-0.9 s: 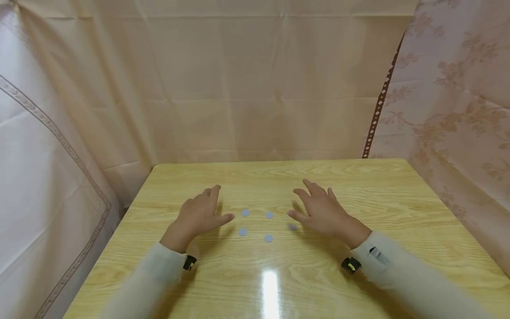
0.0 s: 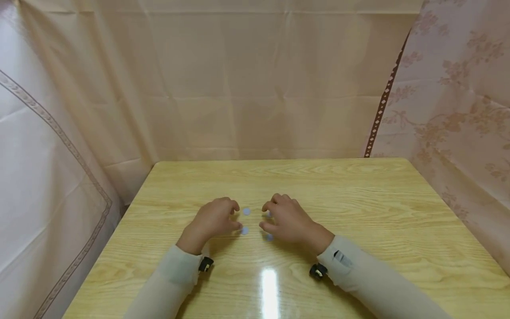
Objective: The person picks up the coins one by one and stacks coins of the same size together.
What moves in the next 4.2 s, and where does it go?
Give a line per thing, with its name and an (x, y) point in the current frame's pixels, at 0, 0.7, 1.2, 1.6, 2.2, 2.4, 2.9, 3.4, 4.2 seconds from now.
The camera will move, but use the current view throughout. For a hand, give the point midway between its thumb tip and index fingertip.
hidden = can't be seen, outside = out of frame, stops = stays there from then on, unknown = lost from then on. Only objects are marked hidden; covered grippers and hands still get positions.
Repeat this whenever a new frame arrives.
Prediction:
large silver coin: (245, 230) (245, 230) (244, 232) (244, 231) (245, 231) (245, 231) (249, 229) (257, 235) (265, 249)
left hand: (241, 219) (241, 230) (242, 232) (241, 231) (242, 229) (242, 228) (246, 228) (255, 233) (261, 246)
right hand: (262, 219) (251, 229) (246, 232) (246, 231) (249, 232) (251, 231) (255, 228) (263, 233) (272, 247)

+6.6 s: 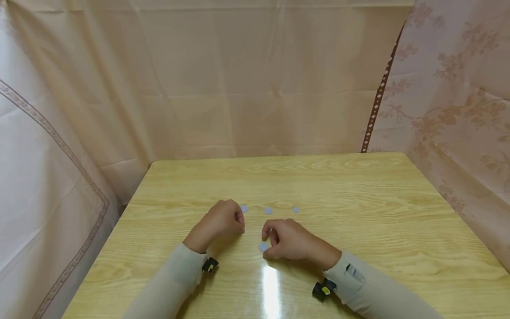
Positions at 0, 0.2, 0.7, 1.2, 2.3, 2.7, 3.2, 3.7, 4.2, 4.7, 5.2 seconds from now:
large silver coin: (244, 209) (244, 209) (244, 209) (244, 209) (245, 209) (248, 207) (250, 206) (259, 221) (261, 231) (260, 236) (262, 238)
left hand: (242, 228) (240, 218) (238, 209) (239, 211) (246, 212) (248, 210) (251, 209) (259, 224) (260, 234) (260, 240) (260, 241)

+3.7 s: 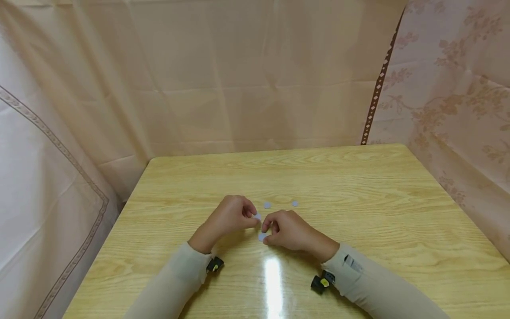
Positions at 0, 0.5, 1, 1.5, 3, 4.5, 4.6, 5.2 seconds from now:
large silver coin: (257, 217) (259, 227) (258, 232) (260, 234) (260, 235) (236, 227) (234, 225) (229, 222)
left hand: (258, 219) (259, 229) (259, 235) (259, 236) (256, 237) (234, 227) (232, 226) (226, 223)
right hand: (264, 237) (264, 237) (265, 237) (265, 237) (265, 236) (241, 227) (239, 226) (233, 222)

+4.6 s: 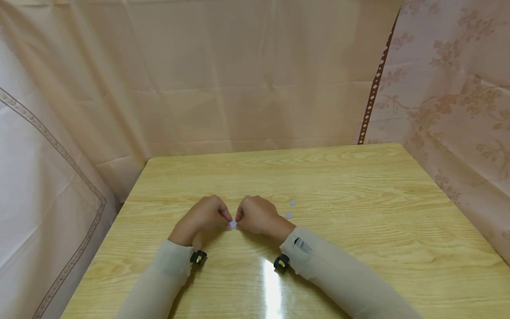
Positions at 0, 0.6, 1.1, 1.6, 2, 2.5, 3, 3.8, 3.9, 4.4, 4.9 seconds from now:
left hand: (230, 225) (225, 222) (224, 222) (224, 223) (224, 222) (223, 223) (223, 222) (223, 222) (223, 222) (222, 223) (224, 214)
right hand: (238, 225) (232, 221) (232, 222) (236, 221) (242, 217) (251, 217) (259, 212) (264, 227) (264, 227) (265, 228) (267, 230)

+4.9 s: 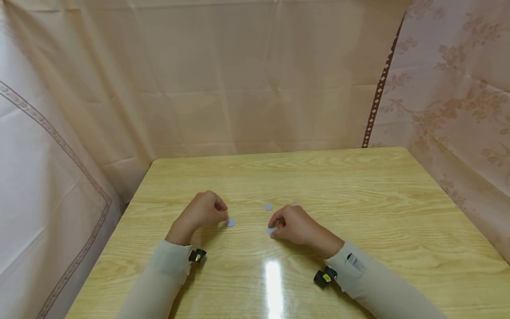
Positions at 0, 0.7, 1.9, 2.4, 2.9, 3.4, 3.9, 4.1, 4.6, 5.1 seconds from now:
medium silver coin: (269, 207) (269, 207) (270, 207) (270, 207) (270, 208) (269, 208) (268, 208) (267, 207) (261, 197) (256, 194)
left hand: (228, 216) (257, 201) (270, 208) (270, 209) (271, 209) (268, 211) (267, 211) (267, 209) (262, 199) (258, 196)

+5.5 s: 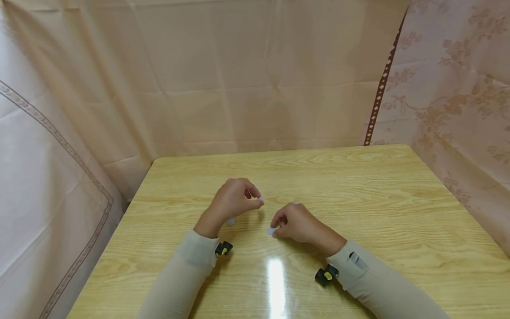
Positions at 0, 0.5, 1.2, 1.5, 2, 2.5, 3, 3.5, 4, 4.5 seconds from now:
medium silver coin: (261, 200) (265, 205) (266, 214) (266, 216) (267, 220) (267, 224) stops
left hand: (262, 202) (266, 207) (266, 216) (265, 219) (266, 222) (266, 226) stops

